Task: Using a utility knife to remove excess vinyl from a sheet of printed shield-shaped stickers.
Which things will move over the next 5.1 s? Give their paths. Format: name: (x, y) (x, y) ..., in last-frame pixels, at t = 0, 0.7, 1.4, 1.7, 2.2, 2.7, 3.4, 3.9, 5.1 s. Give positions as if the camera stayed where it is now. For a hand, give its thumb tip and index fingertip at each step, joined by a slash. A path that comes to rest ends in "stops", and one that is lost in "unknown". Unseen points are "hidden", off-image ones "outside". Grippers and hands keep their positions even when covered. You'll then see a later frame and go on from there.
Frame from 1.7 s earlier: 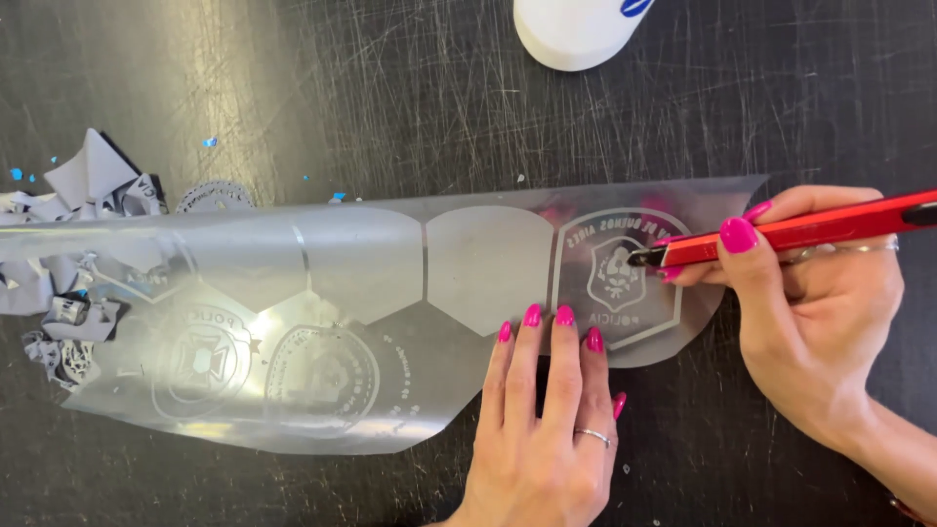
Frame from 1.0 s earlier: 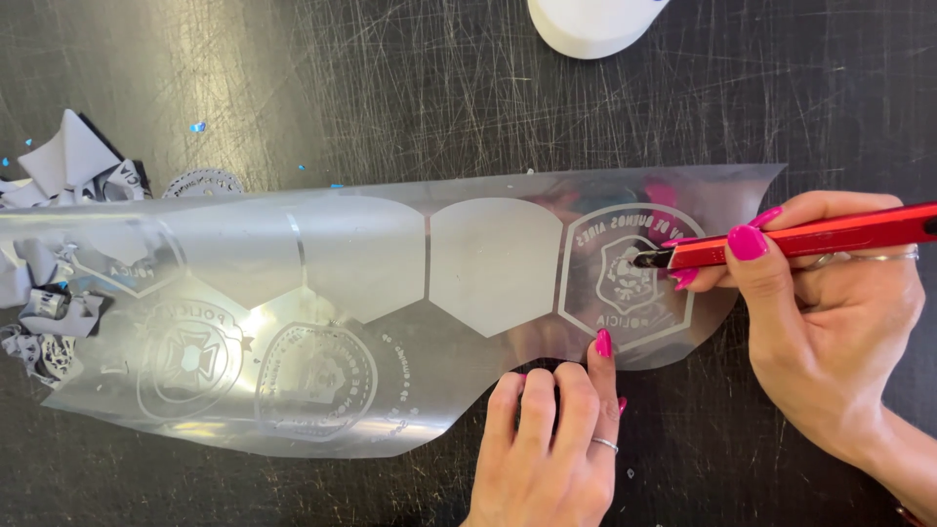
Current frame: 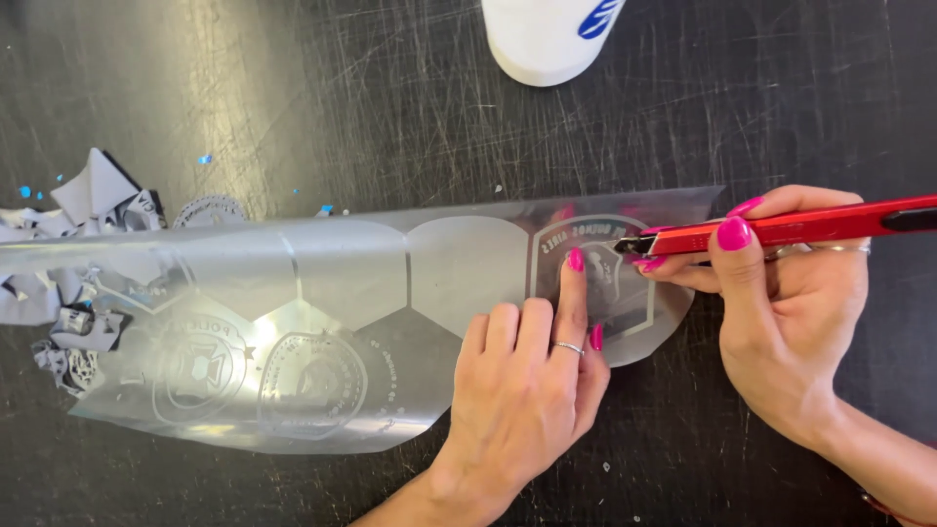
red utility knife: (791, 228) (776, 239) (769, 242) (753, 242) (746, 245) (749, 242) (764, 239) (748, 241) (743, 247)
left hand: (582, 337)/(581, 262) (582, 356)/(578, 272) (551, 394)/(571, 353) (548, 388)/(571, 345) (546, 388)/(571, 344) (553, 386)/(571, 343) (555, 364)/(570, 305) (570, 368)/(573, 303) (535, 366)/(550, 307)
right hand: (722, 217)/(732, 223) (736, 228)/(765, 219) (697, 237)/(694, 317) (674, 245)/(697, 348) (671, 252)/(654, 307) (692, 233)/(674, 312) (686, 239)/(670, 321) (672, 242)/(650, 301) (681, 238)/(673, 327)

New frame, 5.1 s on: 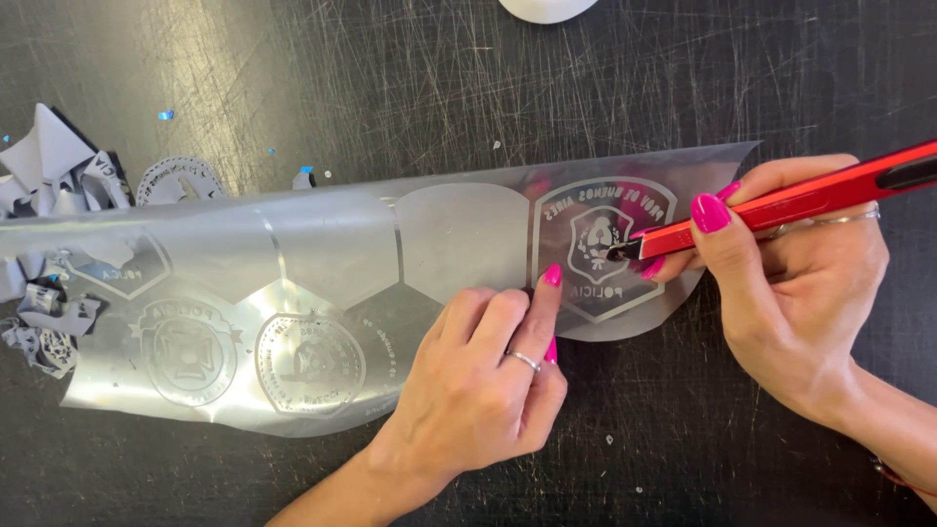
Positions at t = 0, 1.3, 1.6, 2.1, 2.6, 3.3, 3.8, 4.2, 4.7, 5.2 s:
red utility knife: (779, 208) (771, 210) (774, 211) (777, 211) (765, 215) (753, 218) (751, 219) (753, 219) (765, 213) (753, 216)
left hand: (540, 341)/(557, 278) (554, 338)/(571, 269) (557, 336)/(574, 269) (562, 342)/(580, 273) (581, 374)/(600, 319) (577, 375)/(596, 318) (577, 374)/(596, 317) (577, 374)/(596, 317) (577, 372)/(596, 319) (560, 348)/(575, 275)
right hand: (708, 199)/(693, 298) (697, 200)/(668, 268) (695, 200)/(672, 269) (700, 200)/(668, 268) (688, 208)/(668, 282) (694, 200)/(665, 243) (687, 198)/(652, 254) (696, 197)/(666, 250) (716, 188)/(683, 252) (700, 195)/(687, 273)

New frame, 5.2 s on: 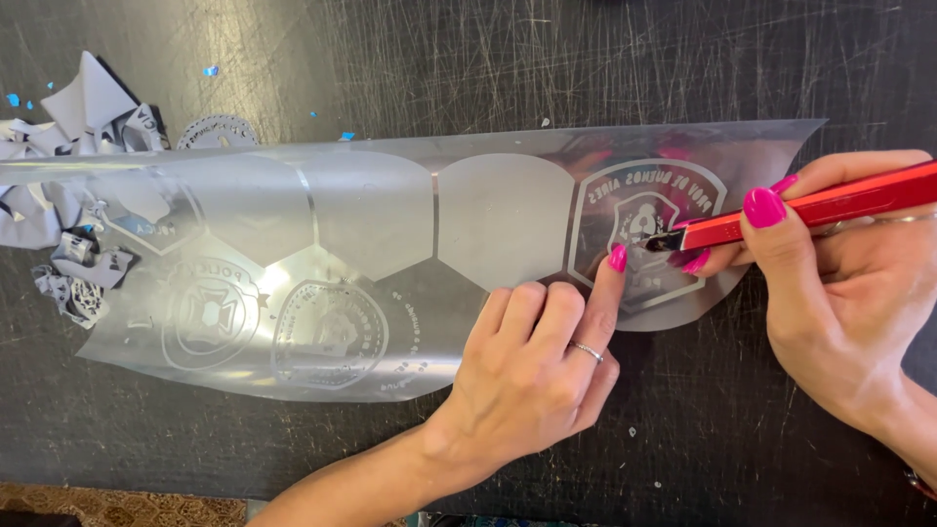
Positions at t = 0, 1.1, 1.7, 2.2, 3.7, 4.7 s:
red utility knife: (817, 209) (810, 210) (825, 207) (846, 206) (881, 198) (884, 183)
left hand: (595, 334)/(620, 260) (597, 347)/(617, 279) (595, 353)/(618, 286) (569, 336)/(597, 273) (587, 304)/(630, 255) (595, 305)/(584, 245)
right hand: (761, 185)/(736, 266) (764, 183)/(767, 214) (777, 181)/(760, 240) (781, 188)/(768, 298) (762, 202)/(735, 279) (791, 183)/(788, 195)

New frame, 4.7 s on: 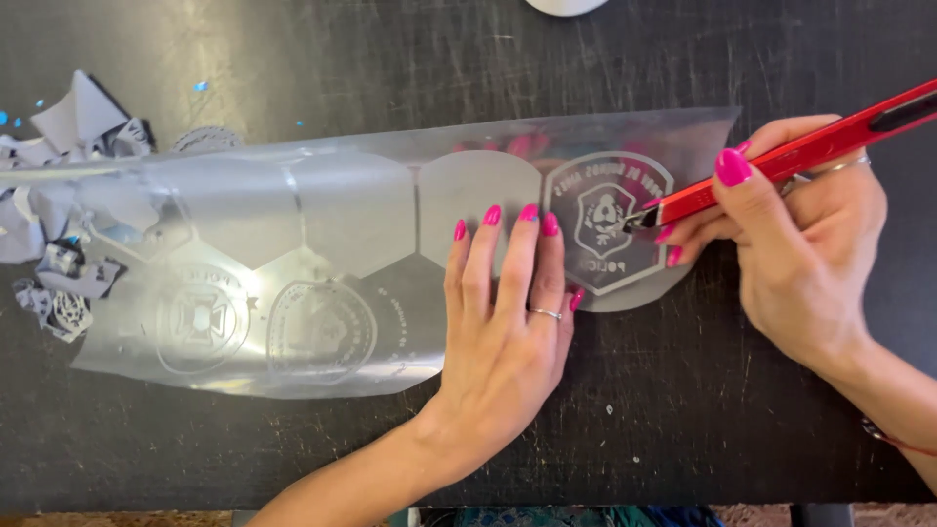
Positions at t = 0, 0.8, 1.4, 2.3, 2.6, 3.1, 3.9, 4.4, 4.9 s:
red utility knife: (794, 157) (720, 145) (715, 147) (711, 133) (714, 132) (712, 131) (728, 121) (736, 125) (737, 126)
left hand: (567, 286)/(552, 227) (567, 286)/(542, 235) (567, 286)/(539, 234) (542, 288)/(568, 243) (546, 287)/(569, 244) (551, 283)/(569, 250) (560, 293)/(573, 249) (586, 299)/(585, 249) (585, 292)/(585, 253)
right hand: (721, 161)/(721, 173) (663, 168)/(667, 188) (664, 163)/(683, 153) (656, 137)/(667, 168) (654, 135)/(672, 145) (648, 136)/(664, 150) (652, 140)/(672, 149) (656, 156)/(653, 225) (653, 159)/(670, 178)

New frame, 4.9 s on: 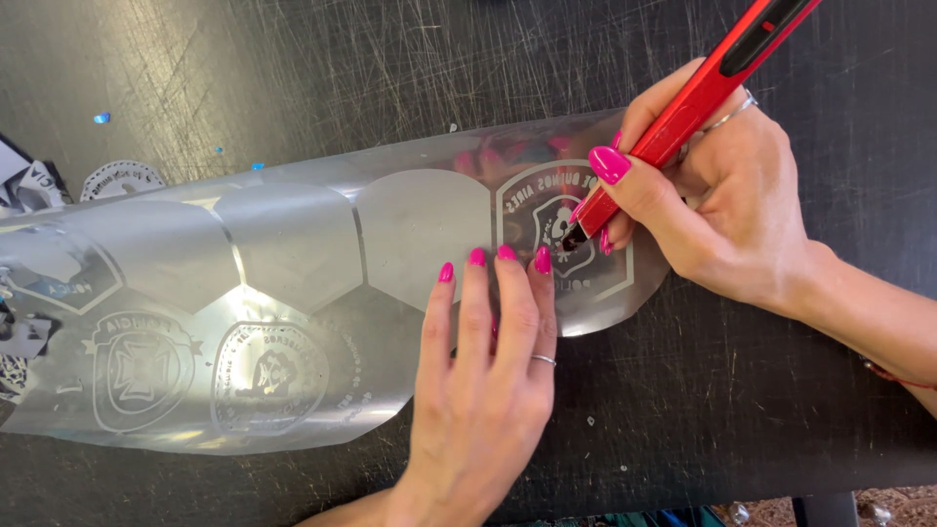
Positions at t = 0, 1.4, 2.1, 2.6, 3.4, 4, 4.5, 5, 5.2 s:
red utility knife: (691, 108) (684, 108) (686, 106) (698, 95) (763, 60) (755, 65) (776, 93) (720, 127) (695, 149)
left hand: (535, 314)/(536, 266) (508, 314)/(525, 262) (510, 314)/(527, 262) (513, 316)/(531, 260) (538, 293)/(537, 261) (568, 326)/(542, 337) (570, 312)/(533, 339) (570, 300)/(533, 307) (570, 292)/(536, 293)
right hand: (600, 154)/(622, 173) (597, 149)/(613, 193) (598, 151)/(609, 214) (617, 130)/(630, 160) (705, 74)/(709, 81) (668, 88)/(682, 86) (685, 122)/(674, 189) (653, 139)/(644, 206) (658, 144)/(665, 139)

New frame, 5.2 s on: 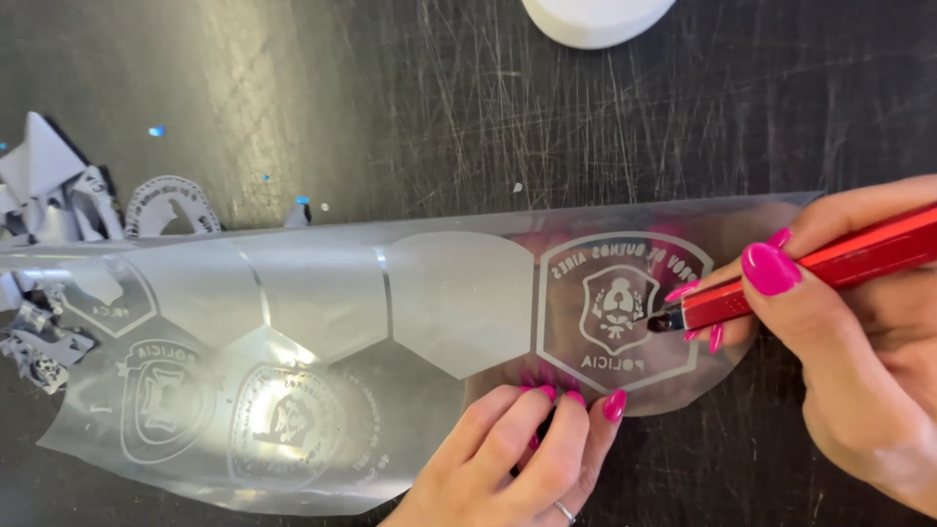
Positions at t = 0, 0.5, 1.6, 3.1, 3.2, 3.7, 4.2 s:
red utility knife: (820, 269) (801, 282) (832, 299) (580, 158) (575, 154) (569, 135) (715, 55)
left hand: (624, 396)/(584, 399) (617, 387)/(571, 386) (617, 403)/(583, 401) (556, 437)/(578, 363) (585, 437)/(583, 353) (679, 434)/(616, 347) (727, 416)/(701, 376)
right hand: (769, 253)/(778, 245) (761, 258)/(763, 254) (836, 298)/(825, 265) (550, 215)/(616, 265) (545, 216)/(614, 261) (549, 222)/(592, 246) (653, 165)/(660, 221)

